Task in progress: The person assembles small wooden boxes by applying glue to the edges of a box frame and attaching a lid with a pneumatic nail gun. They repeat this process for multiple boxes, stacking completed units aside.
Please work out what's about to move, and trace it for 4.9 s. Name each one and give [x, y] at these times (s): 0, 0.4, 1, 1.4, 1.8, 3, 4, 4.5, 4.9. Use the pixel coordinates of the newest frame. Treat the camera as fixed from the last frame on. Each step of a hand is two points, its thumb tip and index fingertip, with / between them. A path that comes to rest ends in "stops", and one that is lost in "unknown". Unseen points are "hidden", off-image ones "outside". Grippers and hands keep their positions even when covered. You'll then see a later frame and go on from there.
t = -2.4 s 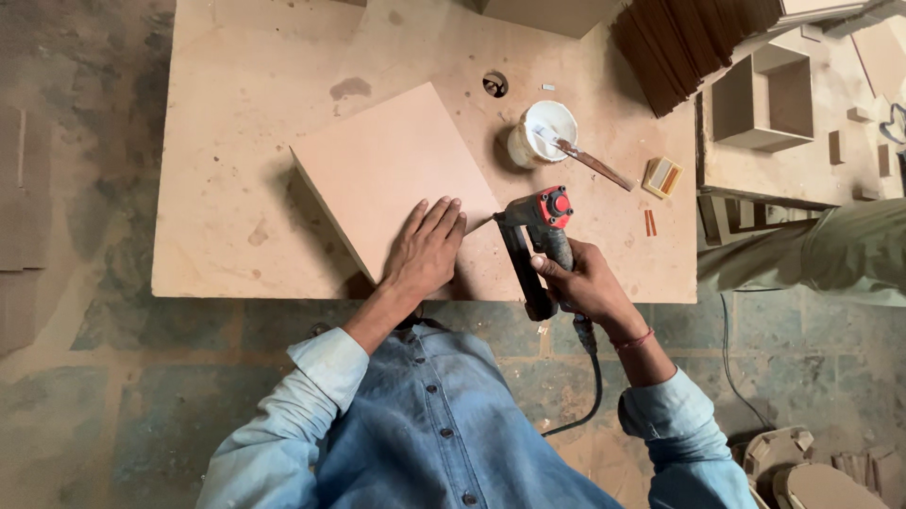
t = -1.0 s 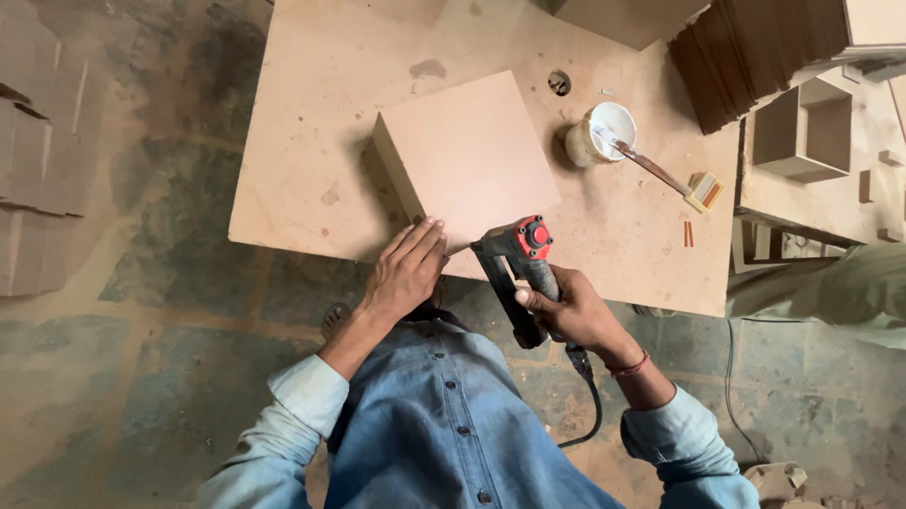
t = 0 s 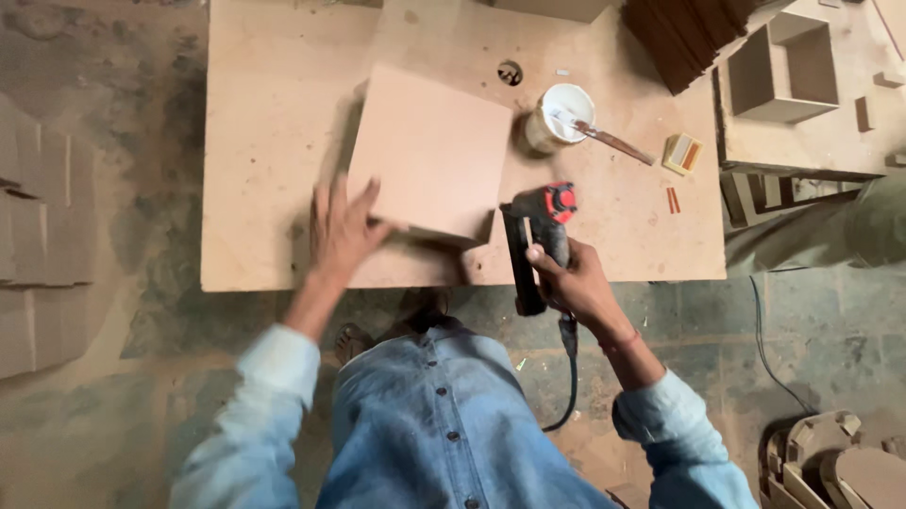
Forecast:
closed wooden box: [429, 158] [428, 168] [425, 167] [412, 168] [412, 170] [436, 175] [439, 70] outside outside
red and black pneumatic nail gun: [541, 240] [545, 268] [509, 268] [480, 269] [454, 272] [589, 245] [622, 198] stops
left hand: [404, 230]/[377, 176] [412, 251]/[382, 214] [409, 250]/[387, 217] [407, 244]/[386, 213] [398, 246]/[388, 217] [360, 229]/[353, 201] [368, 168]/[333, 126] outside outside
right hand: [531, 247]/[539, 264] [542, 282]/[546, 289] [511, 288]/[517, 289] [485, 286]/[495, 290] [465, 290]/[471, 290] [611, 245]/[589, 245] [500, 162]/[494, 128] outside outside

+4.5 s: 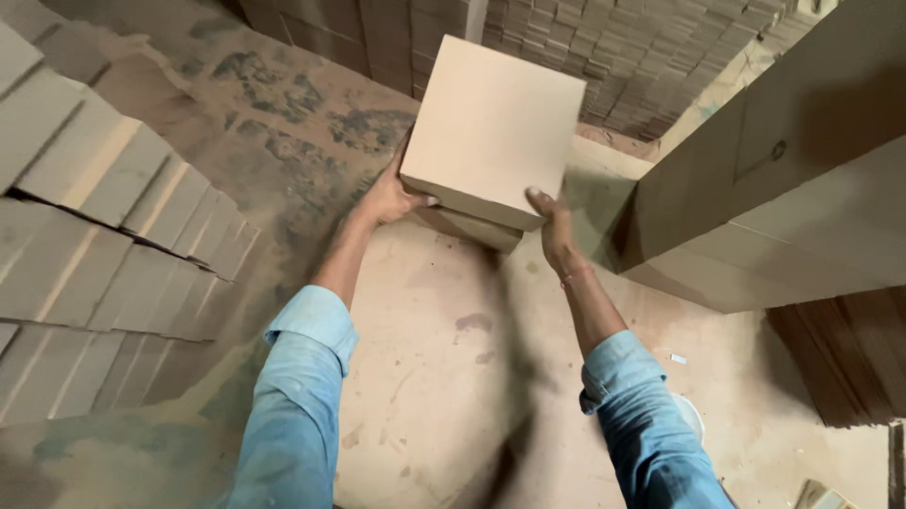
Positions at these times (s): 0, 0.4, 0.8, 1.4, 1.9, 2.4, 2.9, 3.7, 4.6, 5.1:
closed wooden box: [493, 131] [481, 132] [479, 134] [510, 166] stops
square wooden box frame: hidden hidden hidden hidden outside [477, 410] [459, 410] [459, 374] [469, 375] [474, 387]
glue brush with wooden handle: [702, 471] [702, 471] [702, 471] [702, 471] [702, 471] [702, 471] [708, 420] [667, 492] [577, 429] outside
left hand: [437, 206]/[415, 133] [427, 205]/[420, 184] [418, 206]/[412, 185] [404, 286]/[375, 250] [418, 372]/[390, 309] [416, 424]/[409, 379] [390, 393]/[401, 359] [398, 331]/[415, 297] [413, 335]/[424, 302] [415, 386]/[399, 358]

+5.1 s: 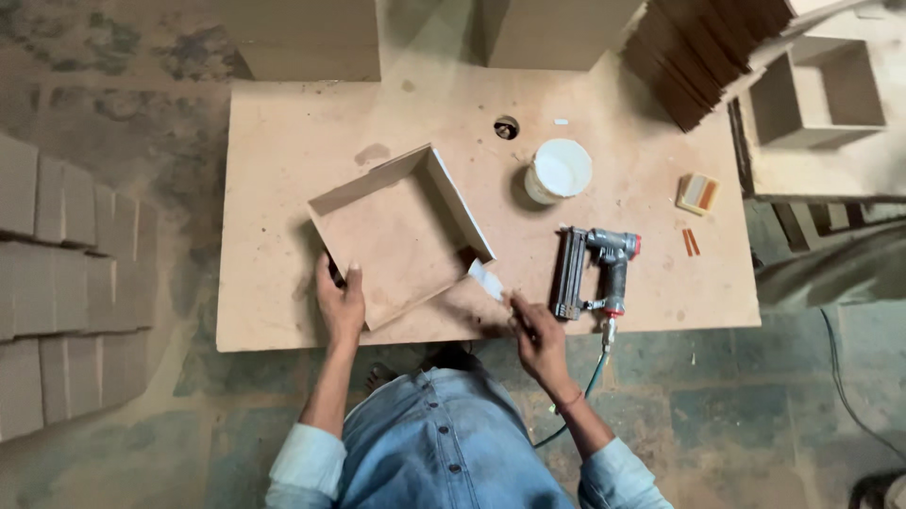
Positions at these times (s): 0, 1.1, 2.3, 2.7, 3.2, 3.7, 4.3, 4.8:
glue brush with wooden handle: [510, 303] [500, 295] [448, 326] [468, 321] [429, 335] [413, 354] [614, 174] [627, 176]
left hand: [355, 268]/[329, 252] [433, 296]/[426, 286] [388, 298]/[381, 280] [391, 292]/[382, 276] [330, 298]/[322, 293] [327, 290]/[324, 285] [339, 275]/[336, 241] [341, 277]/[329, 257]
right hand: [514, 318]/[513, 294] [505, 310]/[514, 286] [471, 343]/[454, 314] [473, 345]/[471, 310] [454, 366]/[442, 325] [441, 384]/[421, 340] [582, 164]/[587, 133] [757, 33]/[773, 20]

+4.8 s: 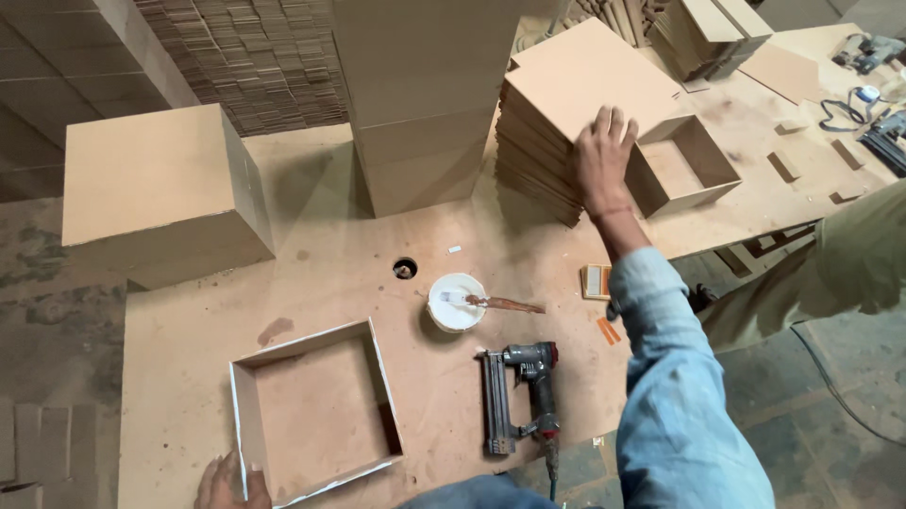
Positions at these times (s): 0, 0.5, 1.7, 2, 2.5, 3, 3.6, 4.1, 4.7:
red and black pneumatic nail gun: [520, 392] [520, 392] [520, 392] [520, 392] [520, 392] [520, 392] [520, 392] [543, 358] [449, 456]
square wooden box frame: [316, 411] [311, 406] [324, 407] [330, 401] [332, 398] [337, 394] [336, 396] [333, 396] [322, 393]
square wooden lid panel: [592, 81] [514, 202] [319, 397] [325, 392] [328, 389] [331, 387] [328, 391] [328, 392] [317, 388]
left hand: [255, 457]/[238, 441] [331, 413]/[312, 381] [312, 468]/[266, 430] [306, 468]/[271, 433] [306, 469]/[278, 433] [310, 467]/[282, 433] [311, 469]/[285, 435] [313, 465]/[284, 433] [313, 456]/[285, 424]
right hand: [583, 139]/[592, 126] [585, 281]/[592, 266] [410, 402]/[418, 373] [431, 429]/[432, 408] [432, 423]/[430, 411] [412, 347]/[411, 312] [406, 310]/[405, 283] [560, 363]/[570, 359] [479, 444]/[487, 459]

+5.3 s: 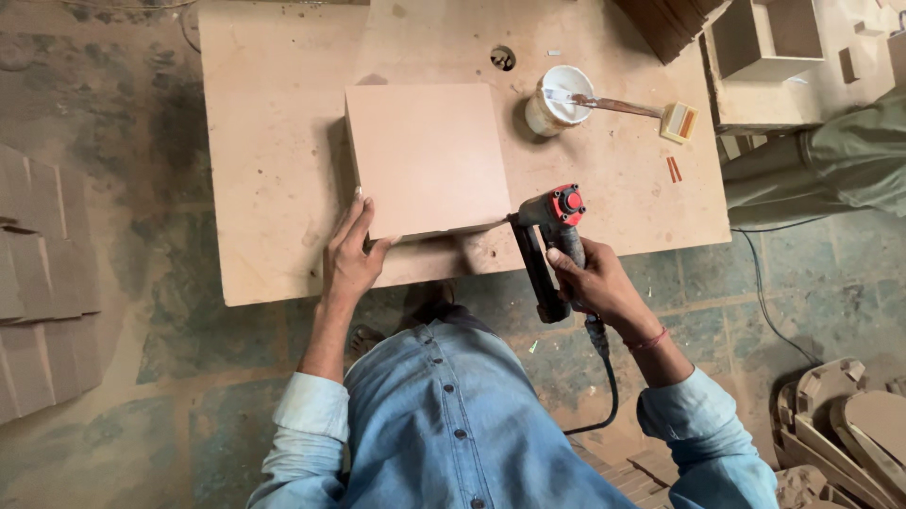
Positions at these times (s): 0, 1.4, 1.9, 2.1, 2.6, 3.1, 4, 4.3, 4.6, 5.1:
red and black pneumatic nail gun: [549, 245] [450, 257] [496, 243] [567, 245] [596, 290] [546, 235] [509, 215] [493, 227] [492, 228] [464, 249]
square wooden box frame: [426, 170] [439, 164] [441, 161] [441, 167] [418, 187] [355, 201] [361, 194] [368, 194] [369, 191] [376, 185]
square wooden lid panel: [428, 161] [444, 156] [446, 153] [444, 158] [418, 180] [352, 195] [358, 186] [367, 186] [368, 182] [376, 176]
left hand: [393, 237]/[370, 199] [393, 235]/[393, 198] [392, 231]/[392, 196] [411, 213]/[398, 190] [497, 139]/[480, 104] [452, 221]/[450, 187] [456, 213]/[453, 161] [402, 271]/[344, 226] [395, 272]/[342, 244] [395, 278]/[357, 240]
right hand: [551, 250]/[560, 268] [453, 265]/[468, 276] [501, 250]/[509, 267] [562, 250]/[568, 273] [594, 291]/[593, 311] [550, 241]/[553, 258] [517, 227]/[520, 235] [500, 239]/[505, 242] [499, 239]/[503, 240] [478, 267]/[480, 262]

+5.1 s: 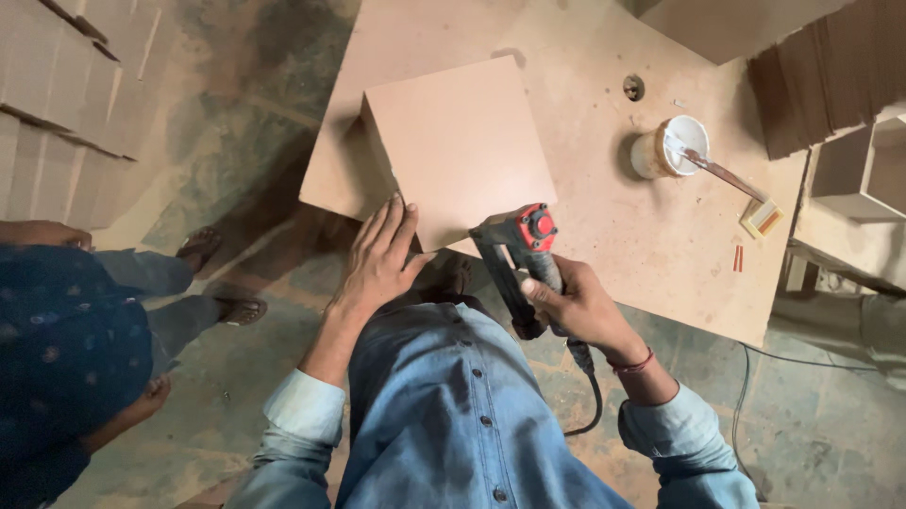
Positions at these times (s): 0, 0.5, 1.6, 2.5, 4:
red and black pneumatic nail gun: [520, 263] [511, 268] [612, 316] [608, 277] [526, 275]
square wooden box frame: [456, 163] [455, 163] [488, 153] [475, 185] [498, 170]
square wooden lid panel: [460, 154] [460, 154] [491, 143] [477, 177] [506, 162]
left hand: [429, 257]/[412, 206] [432, 253]/[413, 205] [495, 129]/[483, 64] [526, 254]/[531, 221] [449, 246]/[457, 207]
right hand: [522, 286]/[522, 281] [510, 288]/[514, 287] [613, 327]/[608, 348] [609, 287]/[604, 293] [528, 293]/[527, 294]

